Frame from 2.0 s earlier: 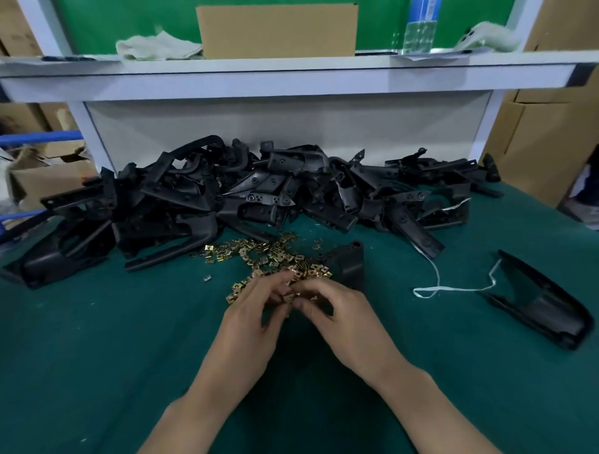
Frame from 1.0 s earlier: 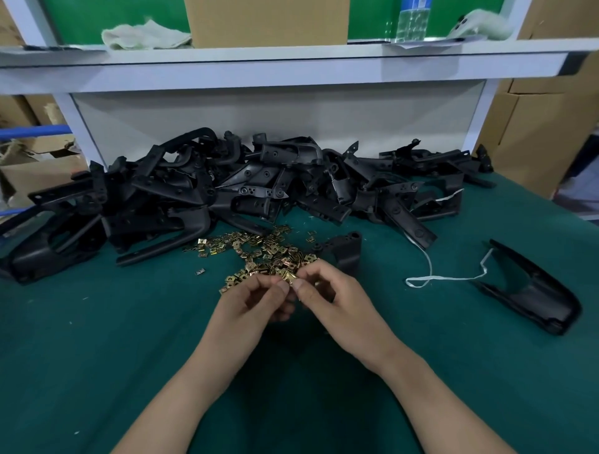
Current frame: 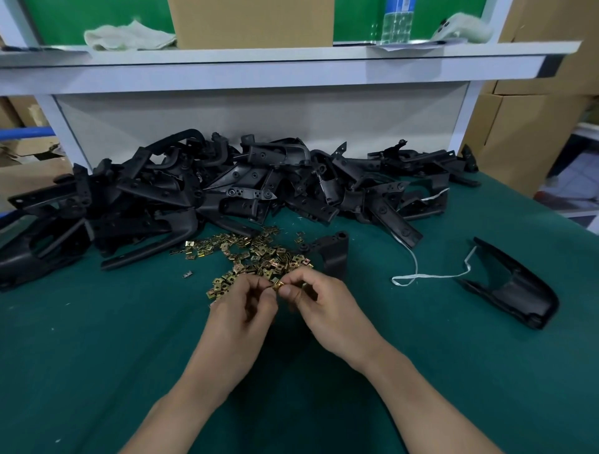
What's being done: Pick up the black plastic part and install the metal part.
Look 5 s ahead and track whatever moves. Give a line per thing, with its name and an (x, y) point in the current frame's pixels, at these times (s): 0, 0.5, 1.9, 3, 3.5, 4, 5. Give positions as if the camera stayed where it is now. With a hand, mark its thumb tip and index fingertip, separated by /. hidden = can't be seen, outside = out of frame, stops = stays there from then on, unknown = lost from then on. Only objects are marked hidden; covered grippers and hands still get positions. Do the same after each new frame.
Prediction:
black plastic handle part: (329, 254) (329, 254) (340, 323) (320, 311) (323, 305) (324, 307) (318, 317)
small brass clip: (277, 284) (277, 284) (261, 274) (271, 276) (279, 279) (281, 280) (297, 291)
left hand: (272, 293)/(275, 294) (266, 295)/(269, 295) (268, 282)/(266, 265) (263, 271)/(282, 280) (276, 284)/(286, 274) (281, 287)/(287, 271) (293, 286)/(306, 297)
right hand: (280, 285)/(277, 291) (291, 283)/(286, 287) (300, 265)/(289, 263) (318, 256)/(316, 277) (324, 251)/(332, 284) (326, 254)/(320, 270) (314, 255)/(317, 283)

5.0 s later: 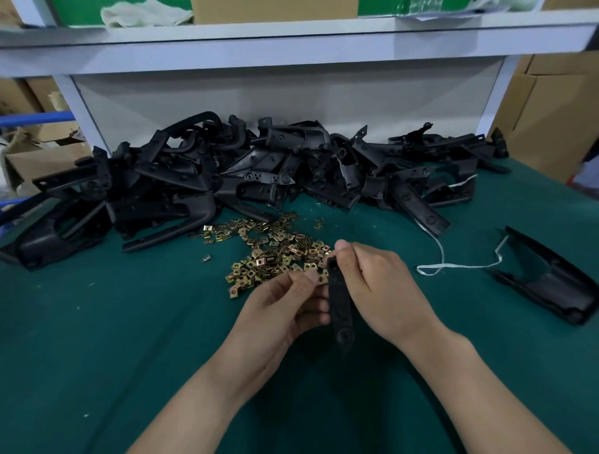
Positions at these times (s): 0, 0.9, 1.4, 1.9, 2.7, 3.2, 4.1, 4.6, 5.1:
black plastic handle part: (341, 304) (340, 306) (341, 310) (342, 310) (348, 303) (306, 289) (302, 272) stops
small brass clip: (321, 277) (322, 281) (323, 285) (326, 285) (332, 270) (305, 232) (313, 240) (322, 241) (323, 243)
left hand: (317, 272)/(331, 283) (317, 275)/(331, 288) (319, 277)/(332, 291) (319, 278)/(332, 290) (347, 284)/(346, 275) (298, 262)/(288, 222) (289, 260)/(291, 223) (290, 260)/(277, 222) (290, 262)/(276, 223)
right hand: (340, 240)/(340, 270) (336, 243)/(337, 274) (334, 246)/(334, 274) (336, 245)/(333, 273) (344, 235)/(336, 261) (307, 251)/(309, 219) (309, 254)/(312, 222) (316, 256)/(317, 228) (317, 257)/(320, 228)

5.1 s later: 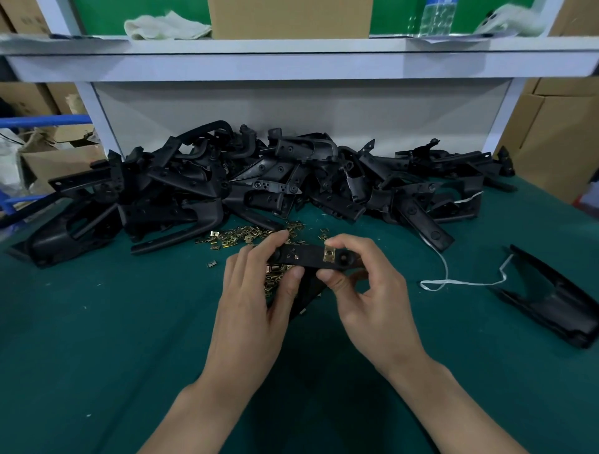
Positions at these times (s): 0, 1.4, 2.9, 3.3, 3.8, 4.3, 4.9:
black plastic handle part: (309, 281) (306, 284) (310, 289) (310, 291) (315, 291) (394, 339) (406, 323)
pile of brass clips: (255, 240) (255, 240) (255, 240) (255, 240) (255, 240) (255, 240) (317, 249)
left hand: (296, 272)/(285, 234) (298, 273)/(293, 245) (303, 275)/(296, 250) (302, 274)/(298, 252) (303, 272)/(303, 247) (287, 287)/(253, 249) (338, 259)/(317, 230)
right hand: (322, 268)/(326, 240) (315, 269)/(320, 247) (316, 271)/(322, 255) (314, 268)/(320, 251) (324, 258)/(321, 248) (363, 257)/(354, 259) (386, 248)/(373, 247)

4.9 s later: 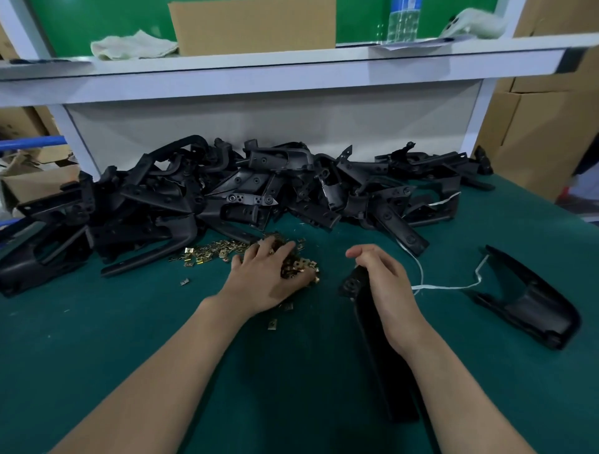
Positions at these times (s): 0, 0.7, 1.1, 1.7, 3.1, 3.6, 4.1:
black plastic handle part: (374, 335) (392, 345) (387, 361) (297, 368) stops
pile of brass clips: (283, 263) (240, 296) (239, 291) (201, 290) stops
left hand: (312, 270)/(293, 240) (256, 252)/(238, 258) (239, 242)/(242, 235) (273, 292)/(272, 251) (275, 287)/(281, 280) (267, 283)/(269, 272) (283, 296)/(283, 269)
right hand: (354, 257)/(342, 257) (342, 265)/(332, 277) (337, 273)/(327, 288) (288, 284)/(281, 285) (281, 283)/(276, 280) (276, 291)/(271, 287) (284, 279)/(274, 274)

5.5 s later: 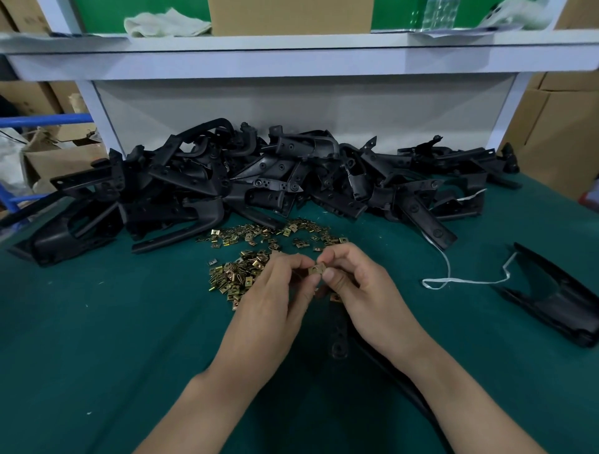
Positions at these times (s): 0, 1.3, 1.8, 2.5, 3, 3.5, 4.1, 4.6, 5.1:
black plastic handle part: (356, 342) (356, 342) (356, 342) (356, 342) (356, 342) (356, 342) (368, 319) stops
left hand: (318, 278)/(313, 267) (323, 284)/(310, 278) (307, 271)/(306, 273) (307, 271)/(316, 258) (306, 268)/(315, 256) (310, 267)/(318, 270) (315, 272)/(320, 261) stops
right hand: (319, 270)/(314, 268) (325, 268)/(320, 270) (347, 250)/(345, 241) (319, 268)/(311, 258) (321, 265)/(311, 259) (324, 259)/(315, 272) (362, 244)/(346, 239) (365, 259)/(347, 240) (365, 261)/(347, 240)

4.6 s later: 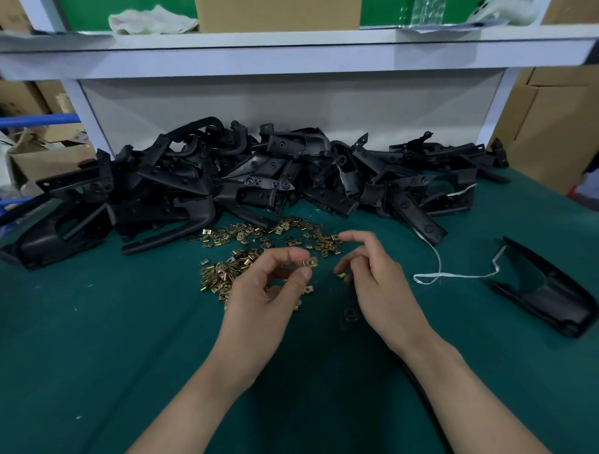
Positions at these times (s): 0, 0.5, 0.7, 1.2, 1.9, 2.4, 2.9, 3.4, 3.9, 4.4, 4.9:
black plastic handle part: (358, 316) (357, 317) (358, 318) (358, 317) (356, 321) (354, 322) (369, 334) (299, 300) stops
small brass clip: (311, 262) (312, 265) (324, 287) (340, 298) (342, 301) (342, 305) (352, 292) (297, 252) (298, 249) (299, 254) (299, 256)
left hand: (306, 268)/(311, 257) (306, 271)/(313, 260) (317, 292)/(325, 280) (332, 305)/(337, 296) (333, 306)/(341, 295) (332, 309)/(341, 296) (363, 313)/(349, 276) (291, 268)/(297, 240) (293, 267)/(299, 237) (294, 267)/(298, 245) (293, 268)/(297, 246)
right hand: (356, 256)/(337, 238) (356, 258)/(337, 238) (356, 254)/(338, 237) (359, 254)/(337, 239) (358, 257)/(332, 240) (352, 259)/(326, 241) (371, 249)/(351, 226) (300, 275)/(300, 240) (305, 270)/(305, 238) (305, 269)/(301, 242) (304, 273)/(300, 246)

